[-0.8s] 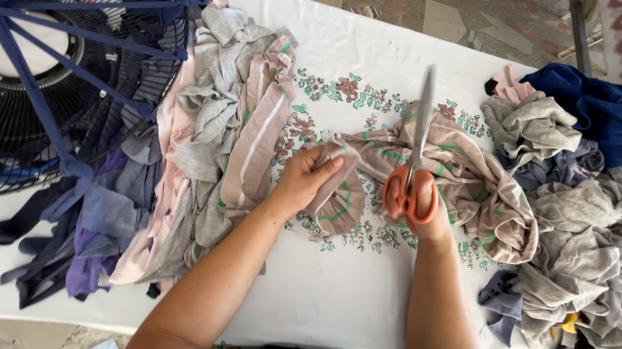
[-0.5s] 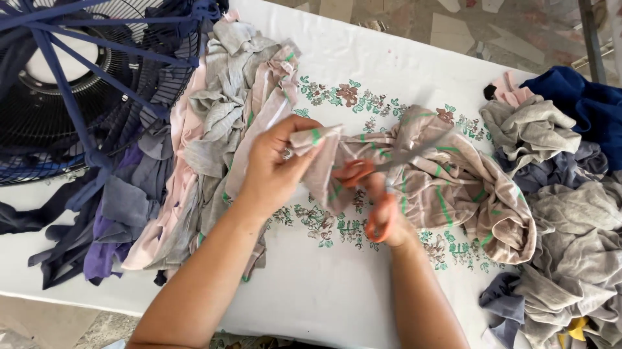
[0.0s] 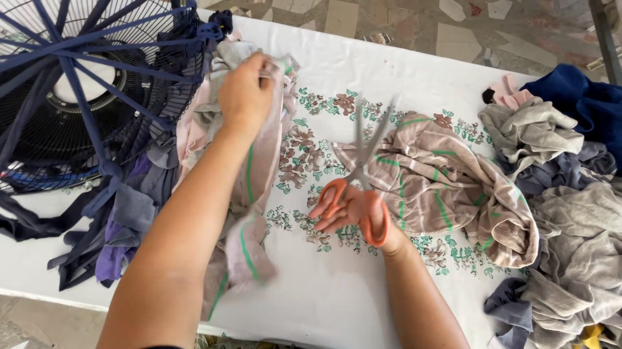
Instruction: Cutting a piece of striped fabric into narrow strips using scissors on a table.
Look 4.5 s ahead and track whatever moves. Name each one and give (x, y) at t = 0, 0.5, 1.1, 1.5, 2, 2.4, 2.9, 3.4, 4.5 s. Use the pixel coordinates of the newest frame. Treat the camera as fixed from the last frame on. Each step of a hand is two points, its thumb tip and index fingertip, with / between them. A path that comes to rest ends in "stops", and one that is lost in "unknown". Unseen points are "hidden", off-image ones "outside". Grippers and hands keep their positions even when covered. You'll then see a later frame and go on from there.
orange-handled scissors: (359, 174) (476, 159) (406, 173) (451, 161) (472, 163) (473, 170) (467, 167) (468, 163) (420, 348)
narrow beige striped fabric strip: (255, 179) (270, 158) stops
large beige striped fabric piece: (447, 184) (447, 184) (404, 169) (393, 185) (411, 180) (407, 181) (411, 168) (416, 163) (398, 160)
left hand: (265, 74)/(265, 65) (354, 132)/(346, 107) (352, 107)/(346, 83) (391, 124)/(383, 104) (413, 121)/(418, 99) (422, 175)/(413, 124) (395, 129)/(392, 94) (376, 164)/(368, 115) (359, 279)/(358, 275)
right hand: (368, 199)/(327, 207) (477, 181)/(433, 172) (407, 184)/(388, 204) (457, 189)/(410, 181) (460, 176)/(436, 174) (460, 165)/(443, 179) (451, 161)/(445, 180) (449, 160)/(446, 182) (423, 328)/outside

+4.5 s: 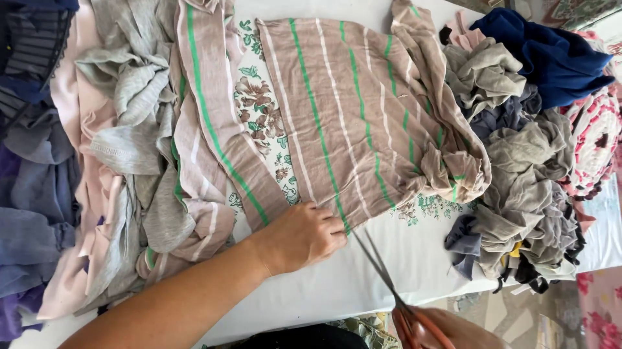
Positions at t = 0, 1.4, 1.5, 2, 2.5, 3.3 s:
orange-handled scissors: (398, 299) (374, 256) (371, 249) (364, 231) (361, 213) (363, 193)
left hand: (332, 247)/(331, 243) (340, 252)/(329, 249) (341, 251)/(329, 249) (343, 254)/(330, 251) (341, 257)/(331, 256) (334, 198)/(335, 190)
right hand: (403, 283)/(393, 305) (375, 269)/(381, 293) (373, 263)/(383, 289) (367, 242)/(374, 270) (364, 222)/(371, 254) (368, 199)/(373, 237)

